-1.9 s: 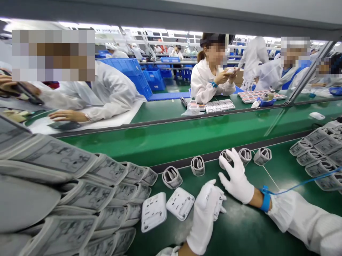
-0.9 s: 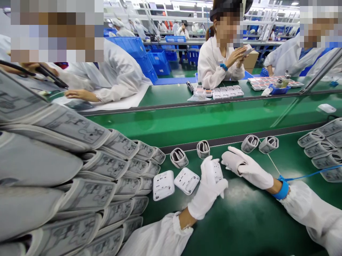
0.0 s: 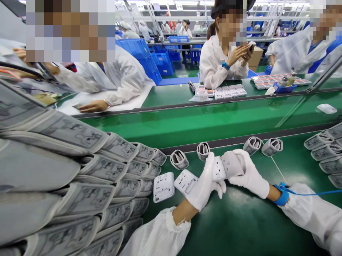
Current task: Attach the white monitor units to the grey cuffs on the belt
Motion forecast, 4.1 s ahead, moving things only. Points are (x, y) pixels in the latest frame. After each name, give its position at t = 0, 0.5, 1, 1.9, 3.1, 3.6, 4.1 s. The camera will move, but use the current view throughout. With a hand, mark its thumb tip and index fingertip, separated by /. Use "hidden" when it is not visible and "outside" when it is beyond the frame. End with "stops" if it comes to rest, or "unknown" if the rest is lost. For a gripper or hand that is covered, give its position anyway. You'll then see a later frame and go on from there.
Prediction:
white monitor unit: (218, 169) (220, 172) (221, 175) (221, 170) (215, 173) (219, 177) (215, 170)
rolled grey cuff: (232, 164) (232, 170) (231, 173) (230, 174) (217, 189) (219, 193) (220, 185)
right hand: (229, 179)/(232, 152) (225, 189)/(231, 152) (222, 190)/(227, 157) (226, 185)/(227, 157) (227, 183)/(214, 171) (221, 188)/(222, 187) (229, 170)/(223, 169)

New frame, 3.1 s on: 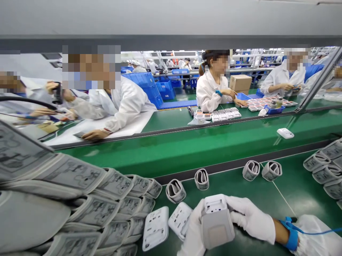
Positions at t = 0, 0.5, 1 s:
rolled grey cuff: (218, 228) (222, 234) (222, 221)
left hand: (215, 203)/(219, 207) (216, 207)/(219, 210) (218, 208)/(217, 200)
right hand: (229, 218)/(214, 203) (223, 225)/(224, 223) (230, 201)/(224, 200)

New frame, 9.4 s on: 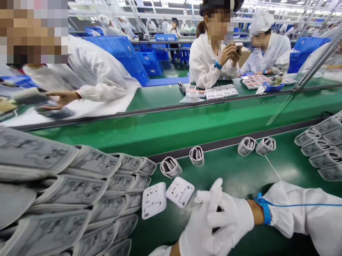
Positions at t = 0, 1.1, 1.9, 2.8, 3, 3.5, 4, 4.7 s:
white monitor unit: (180, 192) (209, 191) (196, 169) (203, 196) (198, 182) (196, 174) (198, 176) (204, 173)
rolled grey cuff: (197, 156) (209, 155) (211, 163) (211, 176) (214, 167) (212, 171) (211, 174) (214, 173)
left hand: (222, 186)/(221, 180) (205, 199)/(207, 171) (197, 163)/(191, 165) (201, 179)/(201, 171) (188, 167)/(193, 160) (186, 172)/(188, 158) (194, 175)/(192, 159) (211, 184)/(197, 160)
right hand: (211, 214)/(208, 191) (209, 154)/(203, 148) (203, 180)/(210, 148) (209, 192)/(208, 164) (210, 185)/(213, 155) (207, 184)/(210, 156) (208, 183)/(207, 158) (207, 187)/(209, 157)

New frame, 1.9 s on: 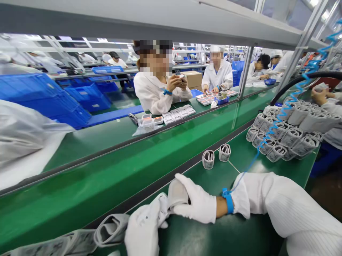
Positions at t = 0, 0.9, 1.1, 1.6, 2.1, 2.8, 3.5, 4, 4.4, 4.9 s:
white monitor unit: (162, 208) (174, 239) (164, 225) (159, 216) (160, 218) (171, 209) (168, 212) (159, 212) (164, 211) (164, 215)
rolled grey cuff: (177, 193) (176, 209) (180, 197) (179, 202) (179, 206) (183, 203) (181, 208) (172, 223) (174, 226) (171, 234)
left hand: (161, 201)/(156, 207) (168, 219)/(170, 207) (147, 212)/(158, 198) (145, 220)/(150, 200) (156, 219)/(152, 199) (184, 217)/(162, 196) (178, 223)/(160, 199) (164, 210)/(165, 199) (166, 210)/(169, 199) (167, 213)/(171, 204)
right hand: (170, 218)/(174, 176) (179, 229)/(170, 198) (179, 220)/(178, 182) (177, 221)/(176, 186) (179, 218)/(173, 189) (178, 224)/(175, 187) (182, 224)/(172, 191) (179, 205)/(172, 199) (180, 204)/(170, 197) (179, 214)/(169, 205)

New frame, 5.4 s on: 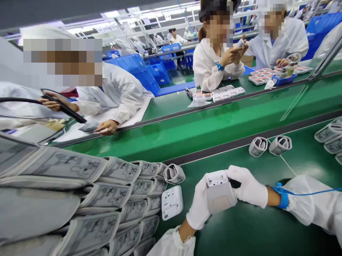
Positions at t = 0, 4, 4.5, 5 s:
white monitor unit: (217, 180) (167, 114) stops
rolled grey cuff: (221, 198) (169, 121) stops

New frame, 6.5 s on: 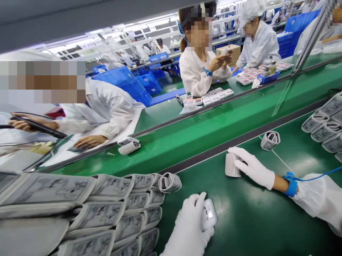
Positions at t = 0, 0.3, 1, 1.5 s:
white monitor unit: (208, 214) (212, 210) (221, 196) (222, 192)
rolled grey cuff: (233, 165) (224, 165) (224, 155) (225, 153)
left hand: (203, 232)/(203, 195) (210, 227)/(204, 193) (222, 215)/(217, 197) (226, 206)/(217, 193)
right hand: (235, 165)/(229, 152) (231, 175)/(223, 157) (224, 161)/(224, 150) (230, 150)/(222, 146)

